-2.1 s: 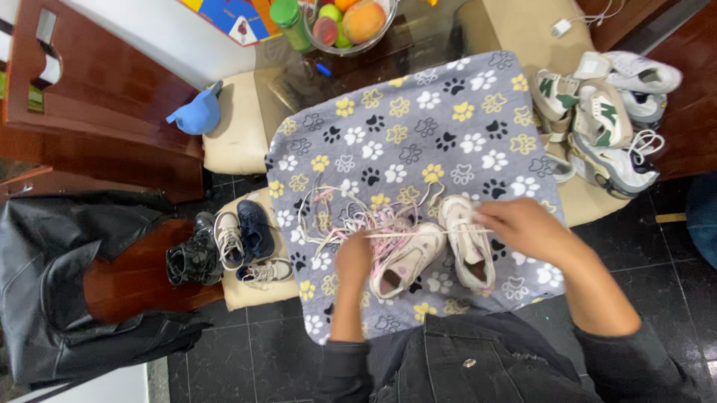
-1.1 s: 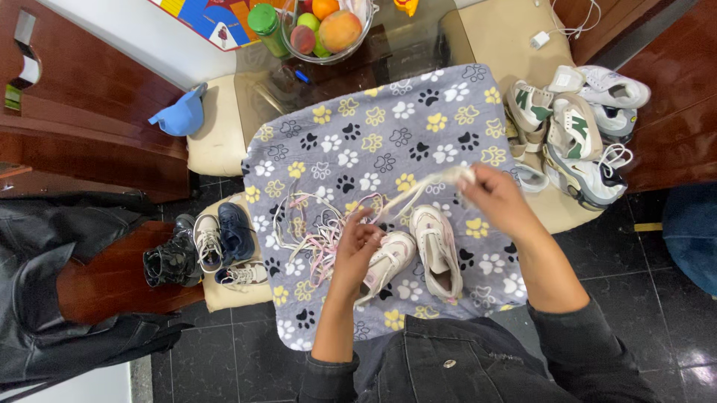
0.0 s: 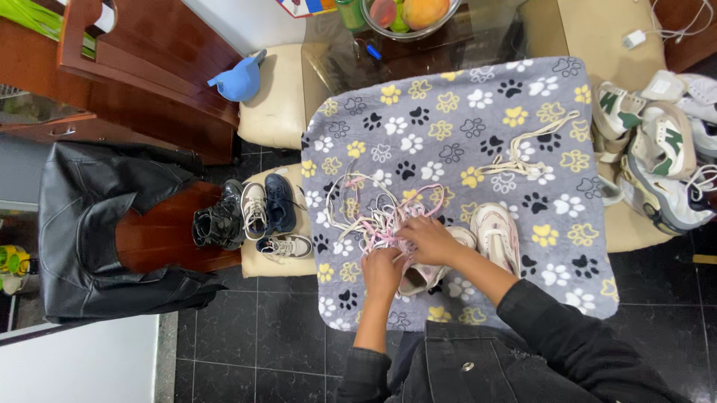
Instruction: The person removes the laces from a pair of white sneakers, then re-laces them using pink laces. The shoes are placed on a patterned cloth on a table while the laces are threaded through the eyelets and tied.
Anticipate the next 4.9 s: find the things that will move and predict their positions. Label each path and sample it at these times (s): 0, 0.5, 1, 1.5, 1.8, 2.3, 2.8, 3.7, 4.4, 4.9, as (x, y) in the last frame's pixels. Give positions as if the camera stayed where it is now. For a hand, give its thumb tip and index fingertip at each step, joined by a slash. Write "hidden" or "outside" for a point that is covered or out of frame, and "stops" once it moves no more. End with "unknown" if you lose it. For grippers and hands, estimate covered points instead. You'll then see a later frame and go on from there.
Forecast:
cream shoelace: (406, 246) (346, 213) (403, 230) (414, 232) (413, 235) (420, 257) (438, 243) (594, 120) (540, 166) (540, 166)
white and pink sneaker: (431, 266) (431, 266) (431, 266) (431, 266) (431, 266) (431, 266) (431, 266) (443, 262) (445, 256) (439, 261)
left hand: (404, 259)/(400, 256) (264, 247)/(274, 243) (409, 244)/(407, 232) (424, 239)/(419, 225) (385, 216)/(392, 223) (379, 237)/(381, 233) (441, 255)/(449, 239) (432, 247)/(431, 239) (419, 272)/(421, 260) (418, 283)/(415, 260)
right hand: (413, 254)/(397, 236) (431, 207)/(427, 197) (411, 237)/(424, 238) (423, 250)/(422, 250) (435, 252)/(437, 252) (464, 293)/(461, 287) (439, 288)/(438, 247) (604, 132)/(591, 130) (433, 291)/(433, 261) (436, 284)/(436, 263)

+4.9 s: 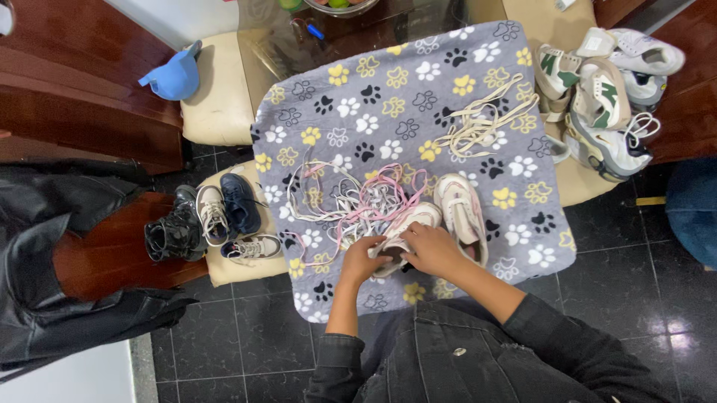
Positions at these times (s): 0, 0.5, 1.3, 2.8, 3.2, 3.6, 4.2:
pink shoelaces: (387, 196) (387, 196) (374, 191) (461, 172) (472, 211) (588, 209) (558, 244)
left hand: (389, 260)/(383, 237) (369, 238)/(356, 217) (345, 231)/(338, 220) (352, 195)/(355, 187) (461, 213)/(467, 189) (496, 207)/(515, 190) (513, 223)/(513, 210)
right hand: (405, 257)/(403, 237) (411, 267)/(406, 238) (385, 214)/(389, 192) (573, 142)/(558, 152) (462, 233)/(473, 192) (606, 207)/(593, 194) (552, 237)/(541, 242)

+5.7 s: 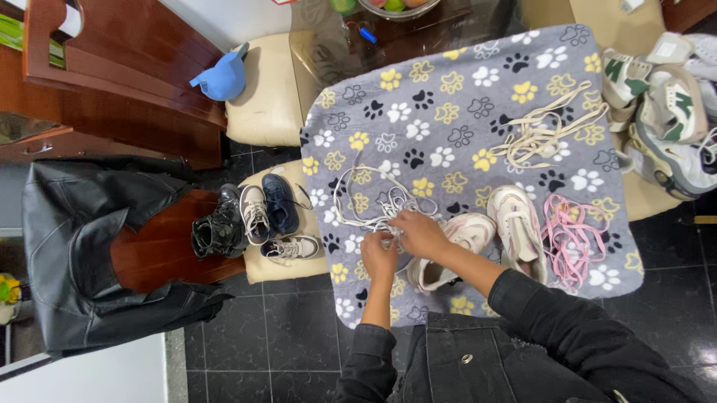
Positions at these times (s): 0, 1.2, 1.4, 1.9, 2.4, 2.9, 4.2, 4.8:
pale blue-gray shoelace: (394, 224) (481, 198) (478, 194) (461, 239) (465, 241) (507, 213) (605, 226) (640, 195)
left hand: (394, 239)/(388, 233) (396, 222)/(393, 217) (387, 218)/(383, 214) (440, 232)/(443, 227) (456, 239)/(458, 231) (401, 219)/(400, 212) (415, 219)/(412, 210) (543, 213)/(547, 191)
right hand: (401, 236)/(391, 224) (577, 175)/(553, 206) (566, 180)/(550, 198) (481, 240)/(481, 231) (465, 259)/(471, 242) (555, 213)/(549, 220) (640, 225)/(615, 235) (684, 198)/(697, 198)

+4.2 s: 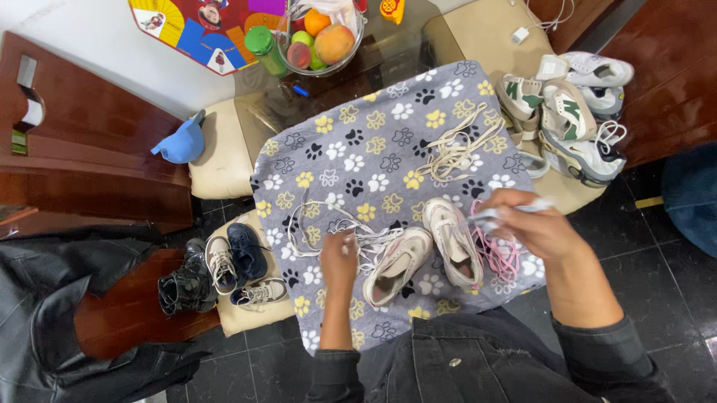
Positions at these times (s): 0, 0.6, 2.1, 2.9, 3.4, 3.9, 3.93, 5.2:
pale blue-gray shoelace: (493, 215) (505, 188) (485, 175) stops
pale blue-gray shoelace: hidden hidden (344, 243) (349, 227) (354, 240) (339, 226) (336, 224) (388, 200)
left hand: (353, 238)/(350, 230) (453, 214)/(452, 195) (353, 270)/(354, 266) (357, 238)/(350, 218) (349, 255)/(348, 247) (339, 232)/(337, 223) (339, 230)/(336, 219) (367, 233)/(370, 223)
right hand: (505, 208)/(493, 220) (525, 181)/(536, 180) (352, 221)/(355, 217) (362, 217)/(366, 216) (371, 234)/(372, 228) (352, 222)/(354, 215) (348, 221)/(350, 215) (415, 186)/(415, 180)

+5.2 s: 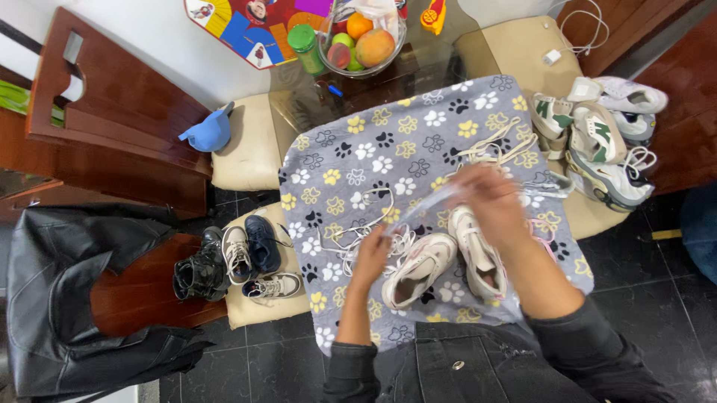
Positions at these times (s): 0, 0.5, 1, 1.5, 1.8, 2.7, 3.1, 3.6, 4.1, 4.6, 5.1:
pale blue-gray shoelace: (426, 204) (440, 240) (518, 198) (499, 194) (525, 190) stops
flat white shoelace: hidden (367, 256) (367, 256) (367, 256) (367, 256) (374, 248) (379, 245) (400, 220) (406, 217) (410, 220) (391, 231)
left hand: (391, 237)/(395, 227) (432, 251)/(434, 235) (488, 215)/(486, 201) (479, 215)/(470, 191) (422, 256)/(416, 243) (365, 260)/(362, 256) (375, 241)/(378, 243) (377, 244)/(386, 248) (352, 253)/(360, 265) (341, 262)/(347, 270) (284, 266)/(298, 273)
right hand: (458, 191)/(458, 185) (441, 261)/(426, 228) (542, 204)/(544, 194) (523, 207)/(529, 177) (471, 239)/(467, 223) (384, 245)/(385, 235) (378, 244)/(382, 245) (421, 198)/(419, 201) (460, 186)/(455, 194) (485, 174)/(479, 177) (478, 190)/(471, 188)

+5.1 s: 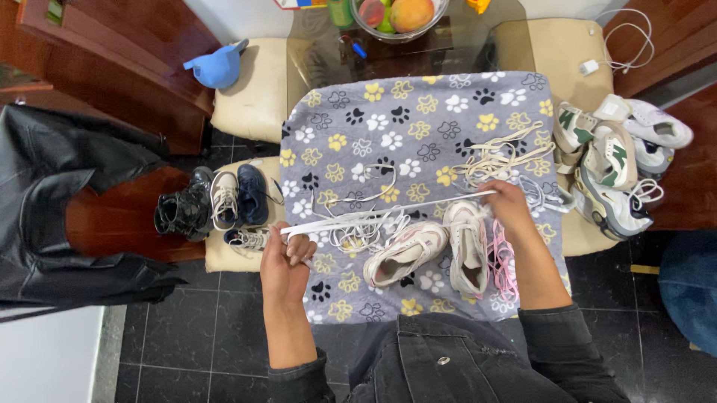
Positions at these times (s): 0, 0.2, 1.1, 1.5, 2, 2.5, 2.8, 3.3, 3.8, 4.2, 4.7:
flat white shoelace: (387, 213) (393, 214) (355, 130) stops
flat white shoelace: (383, 231) (383, 231) (383, 231) (377, 216) (409, 209) (377, 218) (359, 180) (343, 142) stops
thin off-white shoelace: (356, 235) (356, 235) (356, 235) (356, 235) (356, 235) (356, 235) (356, 235) (356, 235) (370, 224) (372, 223) (359, 228)
left hand: (273, 226)/(285, 236) (267, 231)/(280, 239) (328, 197)/(318, 181) (383, 229)/(376, 197) (394, 240)/(400, 231) (268, 244)/(277, 236) (259, 188)/(264, 177) (308, 161)/(291, 145) (377, 233)/(374, 210) (329, 240)/(335, 246) (279, 262)/(285, 262)
right hand: (482, 191)/(476, 187) (496, 178)/(488, 188) (405, 197)/(411, 187) (381, 220)/(383, 219) (428, 202)/(421, 194) (475, 193)/(472, 191) (448, 177)/(447, 171) (405, 160)/(417, 138) (370, 223)/(376, 229) (420, 210)/(420, 217) (437, 192)/(434, 194)

